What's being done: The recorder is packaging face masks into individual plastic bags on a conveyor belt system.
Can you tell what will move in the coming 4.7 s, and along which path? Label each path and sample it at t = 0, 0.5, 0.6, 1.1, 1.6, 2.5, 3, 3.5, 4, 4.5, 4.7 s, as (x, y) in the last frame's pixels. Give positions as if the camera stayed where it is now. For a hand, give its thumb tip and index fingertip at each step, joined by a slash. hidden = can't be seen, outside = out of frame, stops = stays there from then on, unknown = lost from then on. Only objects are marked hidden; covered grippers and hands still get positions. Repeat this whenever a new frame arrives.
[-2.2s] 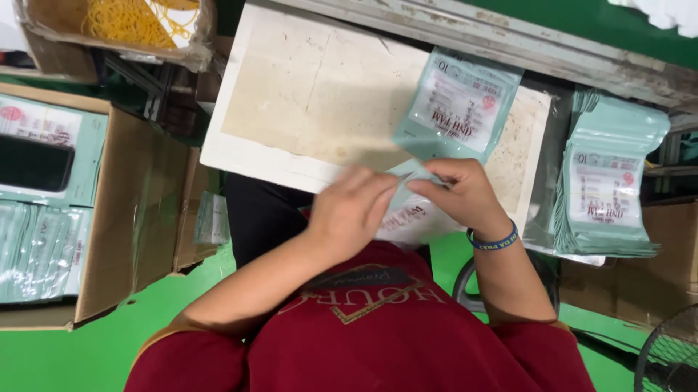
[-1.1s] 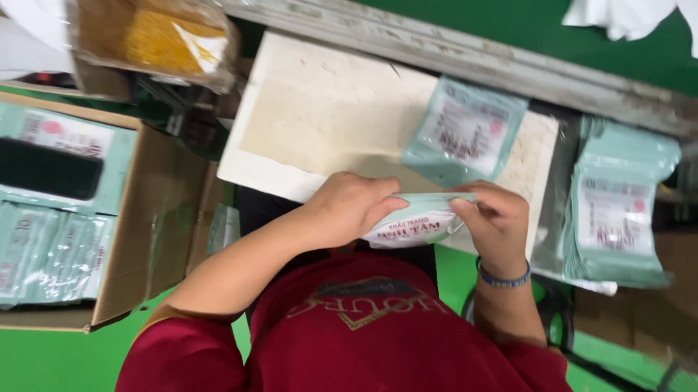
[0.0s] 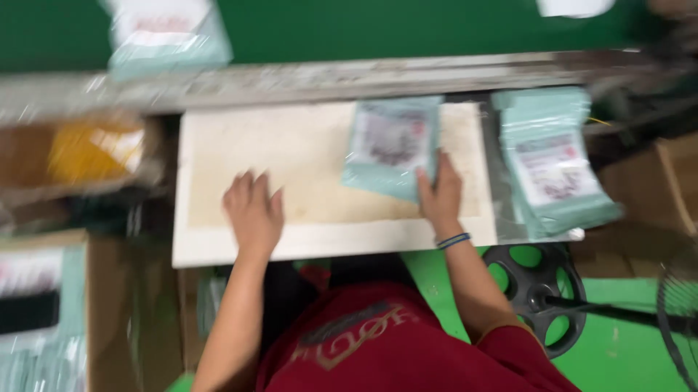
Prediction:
stack of white face masks: (575, 7) (575, 7) (575, 7) (575, 7) (575, 7) (575, 7) (575, 7) (575, 7) (377, 7) (335, 16) (343, 66)
left hand: (279, 193)/(265, 174) (281, 198)/(268, 181) (282, 198)/(269, 181) (282, 200)/(271, 184) (280, 203)/(268, 186) (279, 202)/(269, 185) (278, 202)/(268, 185) (278, 205)/(268, 188) (313, 92)/(293, 78) (341, 36)/(297, 20) (345, 85)/(311, 39)
right hand: (420, 169)/(441, 149) (419, 172)/(440, 152) (419, 171)/(439, 151) (419, 171)/(438, 151) (417, 173)/(435, 152) (418, 174)/(436, 154) (416, 175)/(434, 154) (457, 104)/(488, 76) (387, 32)/(410, 26) (352, 51)/(360, 43) (366, 59)/(359, 46)

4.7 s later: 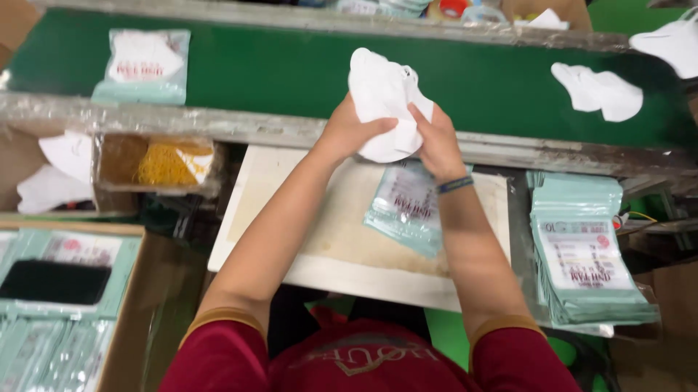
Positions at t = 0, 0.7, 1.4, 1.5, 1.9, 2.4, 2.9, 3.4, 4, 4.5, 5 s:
stack of white face masks: (387, 106) (332, 244) (361, 246) (361, 266) (372, 274) (399, 291) (396, 284) (357, 244) (361, 240) hidden hidden
teal printed plastic mask bag: (407, 204) (407, 204) (407, 204) (407, 204) (442, 191) (440, 199) (434, 202) (424, 234) (415, 211) (385, 283) (395, 285)
left hand: (390, 123)/(371, 81) (336, 269)/(322, 212) (340, 301)/(339, 236) (346, 301)/(346, 258) (360, 272)/(377, 231) (401, 289)/(404, 252) (396, 286)/(401, 254) (368, 244)/(369, 232) (370, 245)/(375, 232) (392, 298)/(401, 283) (376, 278)/(369, 269)
right hand: (415, 105)/(412, 94) (333, 261)/(339, 221) (362, 260)/(360, 231) (380, 247)/(383, 227) (423, 237)/(425, 230) (424, 242)/(428, 235) (420, 218)/(408, 210) (379, 247)/(378, 221) (371, 257)/(367, 237) (377, 288)/(369, 257) (401, 273)/(400, 265)

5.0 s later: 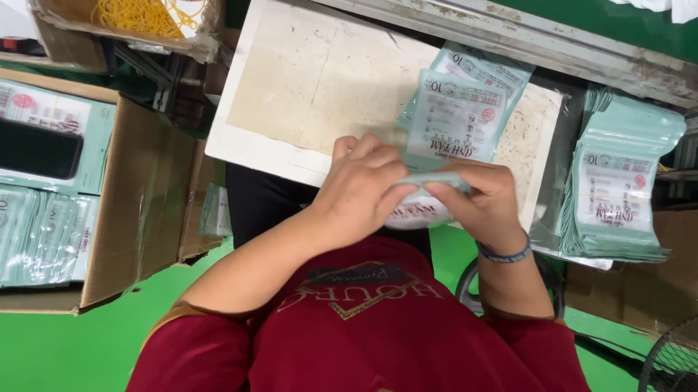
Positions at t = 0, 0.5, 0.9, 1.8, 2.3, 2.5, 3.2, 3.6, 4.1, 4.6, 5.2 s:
teal printed plastic mask bag: (420, 200) outside outside outside hidden hidden hidden hidden hidden hidden hidden
stack of white face masks: (661, 8) (661, 8) outside outside (348, 148) (347, 165) (386, 213) (444, 225) (435, 232) (407, 162) (432, 170)
teal printed plastic mask bag: (454, 122) (454, 122) (454, 122) (454, 122) (454, 122) (454, 122) (454, 122) (478, 119) (480, 127) (483, 140) (411, 184)
left hand: (410, 192)/(402, 181) outside (370, 38)/(368, 8) (433, 71)/(434, 10) (350, 168)/(338, 105) (346, 173)/(339, 131) (358, 203)/(365, 176) (422, 224)/(438, 188) (408, 222)/(414, 212) (402, 162)/(396, 149) (401, 192)/(412, 187)
right hand: (435, 188)/(434, 179) (514, 59)/(546, 15) outside (486, 54)/outside (349, 157)/(353, 124) (357, 160)/(365, 130) (438, 164)/(437, 147) (469, 169)/(470, 165) (476, 149)/(460, 134) (439, 160)/(443, 131) (384, 228)/(387, 204)

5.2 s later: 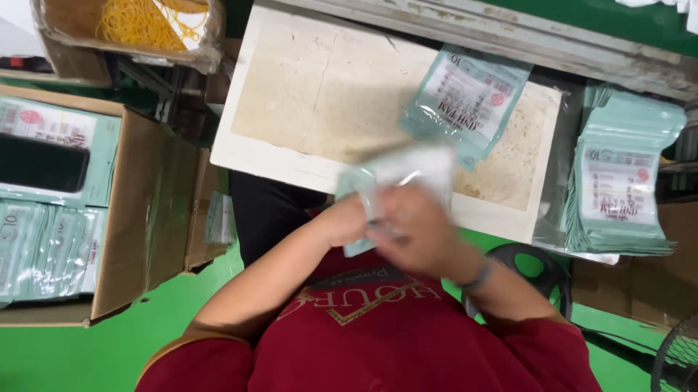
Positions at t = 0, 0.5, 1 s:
teal printed plastic mask bag: (395, 191) (407, 210) (419, 207)
left hand: (389, 198)/(400, 193) (394, 200)/(391, 179) (389, 200)/(382, 198)
right hand: (372, 235)/(373, 211) (410, 192)/(409, 182) (444, 190)/(441, 175)

